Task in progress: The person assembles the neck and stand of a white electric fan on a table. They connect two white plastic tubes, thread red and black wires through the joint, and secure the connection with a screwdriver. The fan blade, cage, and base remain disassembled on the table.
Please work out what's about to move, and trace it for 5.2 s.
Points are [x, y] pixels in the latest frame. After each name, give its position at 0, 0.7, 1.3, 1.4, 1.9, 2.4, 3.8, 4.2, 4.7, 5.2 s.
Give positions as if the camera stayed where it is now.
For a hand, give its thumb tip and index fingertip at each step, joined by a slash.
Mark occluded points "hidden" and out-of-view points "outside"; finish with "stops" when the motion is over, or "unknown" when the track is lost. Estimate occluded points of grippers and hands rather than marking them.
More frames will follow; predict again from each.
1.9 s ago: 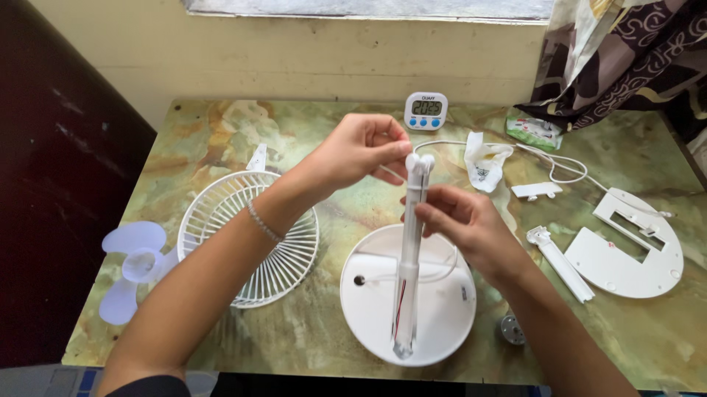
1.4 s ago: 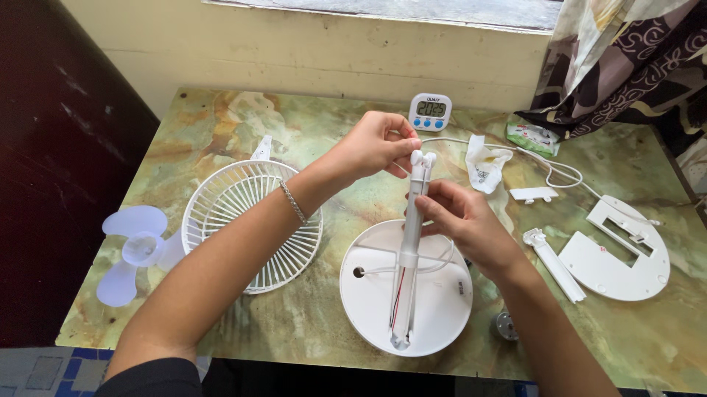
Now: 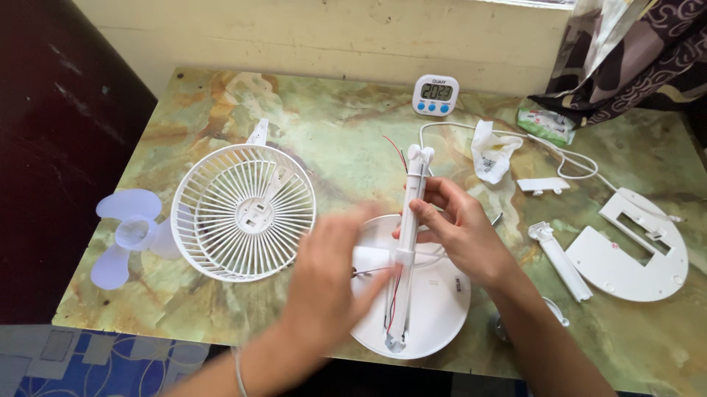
white fan stand with round base: [404, 258] [406, 257] [405, 251] [405, 250] [405, 246] [408, 250] [394, 229] [382, 233] [380, 237] [373, 251]
red and black wires: [398, 152] [398, 152] [398, 152] [398, 152] [398, 152] [398, 152] [437, 150] [424, 152] [417, 168] [409, 207]
left hand: [394, 272]/[373, 211] [415, 270]/[395, 265] [416, 263]/[396, 257] [417, 262]/[397, 256] [415, 256]/[397, 242] [420, 266]/[404, 249] [380, 240]/[396, 210] [375, 243]/[392, 207] [374, 244]/[394, 208] [369, 267]/[387, 233]
right hand: [418, 202]/[408, 191] [415, 206]/[412, 191] [411, 207]/[412, 191] [413, 205]/[412, 189] [409, 209]/[410, 194] [437, 182]/[407, 181] [431, 170]/[421, 162] [410, 194]/[411, 169] [402, 185]/[407, 167] [405, 219]/[407, 196]

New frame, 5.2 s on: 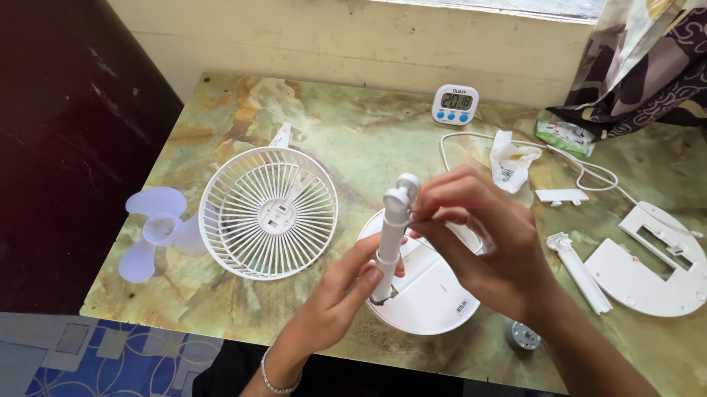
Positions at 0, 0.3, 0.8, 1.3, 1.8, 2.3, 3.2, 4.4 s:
white fan stand with round base: [387, 258] [382, 261] [381, 256] [381, 252] [377, 255] [377, 261] [374, 269] [371, 256]
red and black wires: [425, 216] [422, 218] [415, 205] [414, 181] [413, 172] [409, 192] [417, 248] [377, 236]
left hand: [381, 274]/[400, 240] [396, 268]/[401, 225] [393, 238]/[412, 222] [402, 237]/[407, 220] [399, 232]/[395, 203] [395, 245]/[394, 221] [397, 260]/[393, 227] [392, 239]/[388, 211]
right hand: [421, 228]/[425, 206] [410, 235]/[412, 209] [411, 213]/[414, 190] [405, 201]/[411, 184] [406, 187]/[412, 177] [405, 225]/[442, 170] [414, 251]/[414, 222] [400, 225]/[406, 199]

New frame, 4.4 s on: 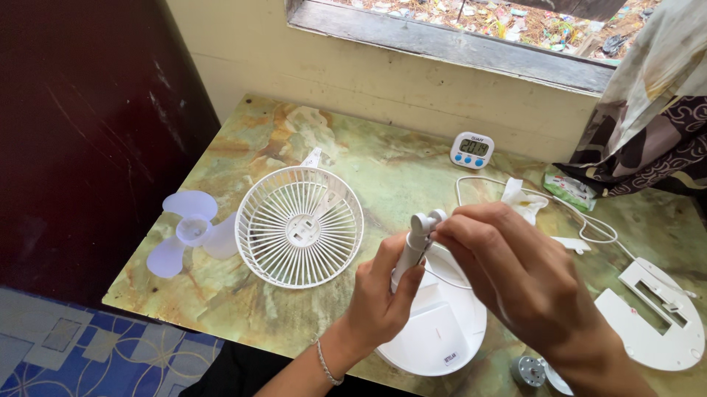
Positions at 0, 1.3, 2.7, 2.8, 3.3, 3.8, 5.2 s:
white fan stand with round base: [404, 271] [410, 280] [420, 297] [420, 297] [419, 296] [415, 297] [422, 294]
red and black wires: [430, 245] hidden [442, 286] [441, 287] [436, 281] [445, 281] hidden
left hand: [419, 261]/[417, 235] [439, 257]/[433, 223] [413, 294]/[410, 262] [410, 292]/[409, 262] [408, 291]/[407, 260] [409, 290]/[418, 261] [418, 284]/[425, 257]
right hand: [438, 243]/[450, 220] [452, 248]/[470, 240] [450, 289]/[472, 276] [449, 290]/[470, 277] [449, 283]/[467, 270] [448, 291]/[472, 270] [470, 291]/[470, 263]

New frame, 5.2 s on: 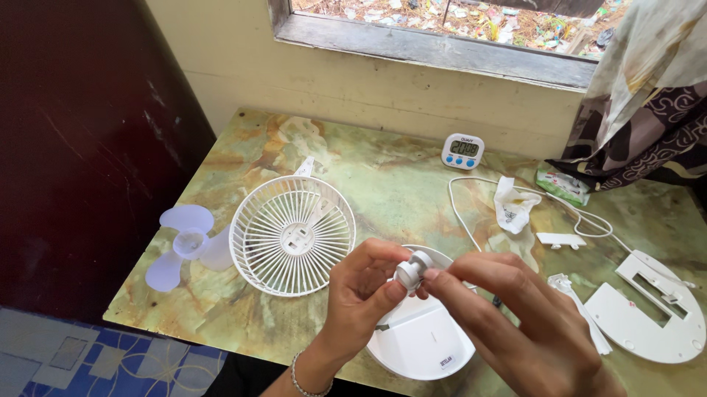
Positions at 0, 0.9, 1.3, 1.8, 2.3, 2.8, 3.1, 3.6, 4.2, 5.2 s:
white fan stand with round base: [402, 296] [397, 280] [398, 282] [400, 291] [397, 294] [402, 286] [403, 284] [408, 282] stops
black-handled screwdriver: [498, 298] [498, 298] [498, 298] [498, 298] [498, 298] [505, 280] [534, 272] [529, 285] [517, 275] [504, 275]
red and black wires: hidden [428, 257] [428, 260] [441, 263] [456, 265] [466, 249] stops
left hand: [400, 286]/[408, 260] [420, 261]/[405, 231] [425, 266]/[404, 236] [433, 274]/[415, 242] [431, 271]/[415, 240] [428, 259]/[410, 228] [438, 257]/[421, 228] [445, 262]/[426, 230] [448, 256]/[430, 226] [445, 255]/[430, 226]
right hand: [448, 291]/[442, 263] [428, 256]/[446, 245] [430, 262]/[443, 249] [447, 269]/[452, 249] [449, 276]/[456, 240] [508, 278]/[528, 267] [527, 269]/[536, 259] [511, 280]/[505, 263] [508, 293]/[493, 259] [497, 300]/[480, 259]

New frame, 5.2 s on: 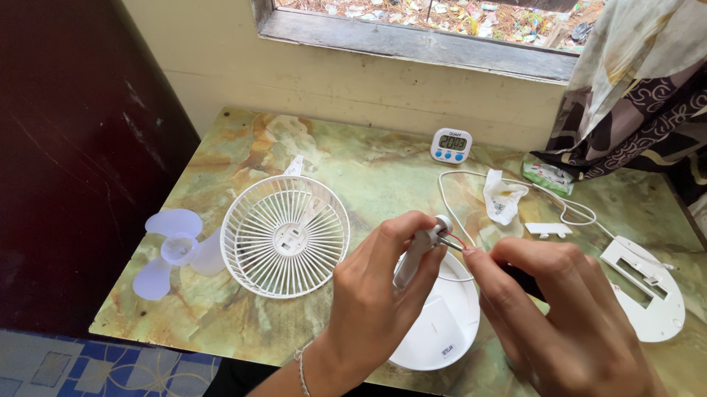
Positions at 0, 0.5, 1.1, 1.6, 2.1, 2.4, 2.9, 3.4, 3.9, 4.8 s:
white fan stand with round base: [405, 273] [405, 270] [407, 270] [401, 270] [408, 272] [405, 273] [414, 266] [418, 275] [425, 277] [436, 271]
black-handled screwdriver: [497, 265] [555, 247] [481, 246] [473, 240] [461, 252] [465, 266] [485, 249] [543, 228] [555, 227] [551, 227]
red and black wires: [455, 237] [455, 237] [448, 221] [456, 229] [465, 238] [471, 244] [483, 229] [492, 217] [477, 217] [486, 202]
left hand: [440, 248]/[426, 219] [438, 246]/[424, 217] [440, 247]/[424, 218] [439, 250]/[434, 217] [432, 251]/[443, 215] [428, 248]/[439, 212] [426, 266]/[439, 234] [420, 285]/[429, 256] [431, 288]/[441, 264] [430, 269]/[445, 260]
right hand: [491, 289]/[475, 250] [549, 267]/[576, 225] [444, 242]/[454, 219] [449, 234]/[469, 226] [451, 244]/[469, 233] [450, 242]/[470, 233] [459, 229]/[476, 221] [497, 219]/[507, 219] [517, 220]/[523, 221] [520, 232]/[515, 223]

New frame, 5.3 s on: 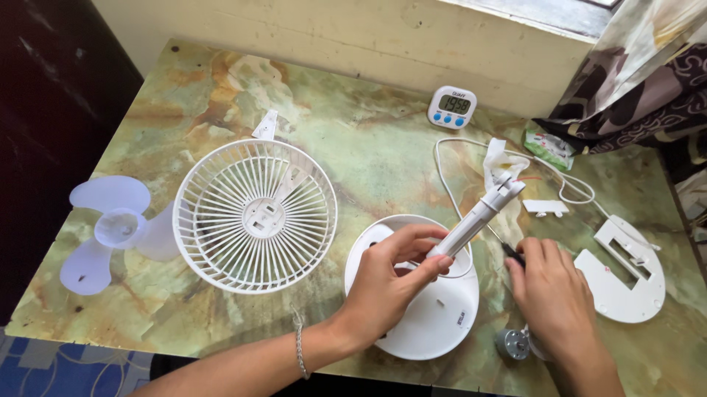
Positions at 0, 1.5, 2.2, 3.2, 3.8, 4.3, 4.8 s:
white fan stand with round base: [440, 256] [442, 278] [448, 280] [448, 280] [452, 282] [456, 288] [451, 283]
left hand: [445, 263]/[446, 239] [443, 271]/[441, 256] [448, 283]/[435, 242] [451, 286]/[419, 251] [449, 292]/[456, 284] [440, 281]/[454, 284] [450, 291]/[457, 278]
right hand: [508, 259]/[521, 246] [461, 243]/[446, 222] [462, 247]/[445, 223] [456, 249]/[453, 232] [462, 251]/[450, 223] [466, 250]/[439, 223] [454, 248]/[443, 223]

